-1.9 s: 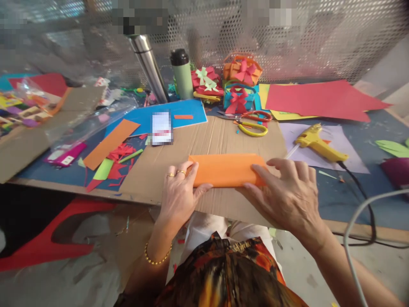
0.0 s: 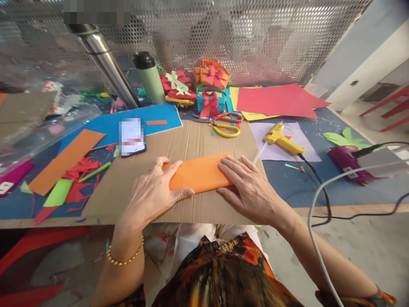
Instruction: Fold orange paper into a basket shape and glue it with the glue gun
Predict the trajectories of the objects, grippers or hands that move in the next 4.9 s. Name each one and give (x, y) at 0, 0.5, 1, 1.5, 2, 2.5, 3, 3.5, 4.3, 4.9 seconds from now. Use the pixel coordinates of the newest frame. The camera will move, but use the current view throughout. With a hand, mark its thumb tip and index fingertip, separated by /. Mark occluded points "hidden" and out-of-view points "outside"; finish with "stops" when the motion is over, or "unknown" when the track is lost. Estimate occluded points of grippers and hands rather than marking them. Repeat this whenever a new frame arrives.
left hand: (195, 187)/(179, 162) (195, 185)/(178, 161) (195, 187)/(178, 162) (193, 189)/(176, 173) (192, 188)/(176, 172) (191, 187)/(177, 171) (192, 189)/(178, 169) (193, 190)/(181, 169) (200, 211)/(195, 178) (194, 208)/(194, 176)
right hand: (218, 188)/(217, 166) (217, 187)/(217, 163) (217, 187)/(218, 163) (218, 188)/(218, 165) (218, 189)/(218, 164) (217, 188)/(215, 164) (217, 187)/(216, 163) (217, 186)/(217, 163) (218, 191)/(215, 166) (192, 225)/(193, 181)

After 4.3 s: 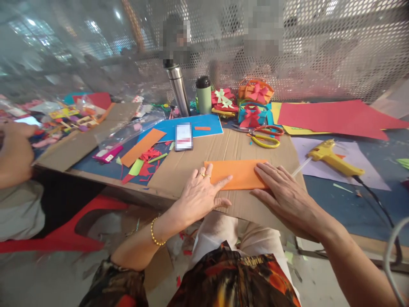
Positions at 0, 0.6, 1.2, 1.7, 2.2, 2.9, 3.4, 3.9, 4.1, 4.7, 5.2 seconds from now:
left hand: (233, 204)/(230, 176) (227, 202)/(229, 175) (232, 203)/(229, 176) (233, 205)/(230, 177) (248, 206)/(245, 182) (227, 222)/(221, 186) (245, 227)/(235, 182) (251, 243)/(242, 185) (249, 243)/(242, 185) (240, 236)/(244, 185) (230, 205)/(224, 173)
right hand: (253, 191)/(251, 170) (227, 213)/(229, 178) (273, 214)/(275, 184) (245, 214)/(243, 183) (246, 213)/(244, 181) (247, 220)/(245, 182) (245, 220)/(243, 181) (260, 217)/(258, 185) (266, 206)/(271, 181) (260, 181)/(262, 164) (244, 199)/(241, 176)

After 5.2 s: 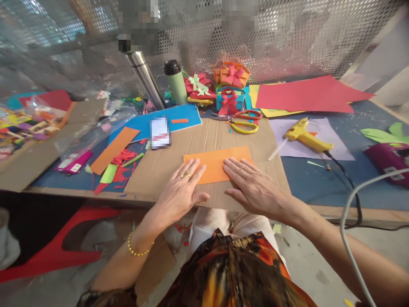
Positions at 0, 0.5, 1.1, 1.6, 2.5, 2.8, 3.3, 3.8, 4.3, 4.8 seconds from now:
large orange paper sheet: (218, 165) (222, 176) (221, 176) (220, 176) (227, 173) (227, 173) (227, 174) (229, 172) (230, 172) (244, 153)
left hand: (212, 199)/(206, 167) (207, 203)/(199, 174) (205, 203)/(198, 174) (207, 205)/(200, 173) (236, 216)/(216, 172) (252, 231)/(236, 185) (219, 224)/(203, 192) (222, 213)/(207, 170) (222, 191)/(223, 178) (210, 149)/(216, 152)
right hand: (227, 191)/(222, 168) (237, 145)/(236, 150) (256, 146)/(252, 153) (304, 247)/(321, 268) (250, 221)/(250, 183) (251, 220)/(250, 183) (252, 220)/(251, 186) (252, 220)/(253, 187) (249, 199)/(255, 194) (265, 141)/(269, 155)

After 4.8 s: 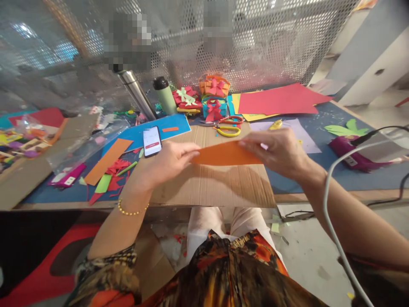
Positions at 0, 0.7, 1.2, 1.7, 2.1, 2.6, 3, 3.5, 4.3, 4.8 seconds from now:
large orange paper sheet: (225, 153) (218, 127) (225, 119) (224, 121) (226, 128) (225, 149) (228, 142) (215, 169) (211, 174) (208, 165)
left hand: (196, 152)/(202, 155) (202, 129)/(194, 137) (207, 127)/(204, 137) (207, 130)/(203, 141) (206, 128)/(203, 121) (210, 129)/(200, 99) (191, 131)/(190, 140) (184, 182)/(184, 184) (192, 195)/(193, 174) (185, 176)/(181, 158)
right hand: (239, 141)/(246, 153) (253, 94)/(255, 107) (227, 122)/(227, 127) (228, 122)/(229, 128) (226, 126)/(227, 127) (219, 149)/(238, 145) (232, 123)/(249, 134) (228, 125)/(238, 134) (230, 188)/(222, 185) (231, 168)/(229, 167)

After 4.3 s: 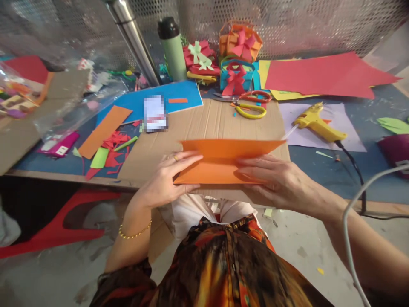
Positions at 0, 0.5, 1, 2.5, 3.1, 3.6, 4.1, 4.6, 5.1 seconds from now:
large orange paper sheet: (225, 162) (222, 150) (223, 151) (225, 154) (225, 155) (222, 154) (223, 151) stops
left hand: (201, 184)/(203, 160) (192, 159)/(189, 138) (191, 163)/(203, 158) (186, 164)/(190, 152) (188, 164)/(193, 165) (218, 180)/(216, 159) stops
right hand: (248, 182)/(237, 177) (251, 159)/(248, 156) (251, 165)/(257, 173) (259, 170)/(250, 172) (259, 170)/(250, 172) (259, 170)/(250, 162) (232, 206)/(233, 175) (240, 200)/(237, 179) (255, 194)/(253, 177)

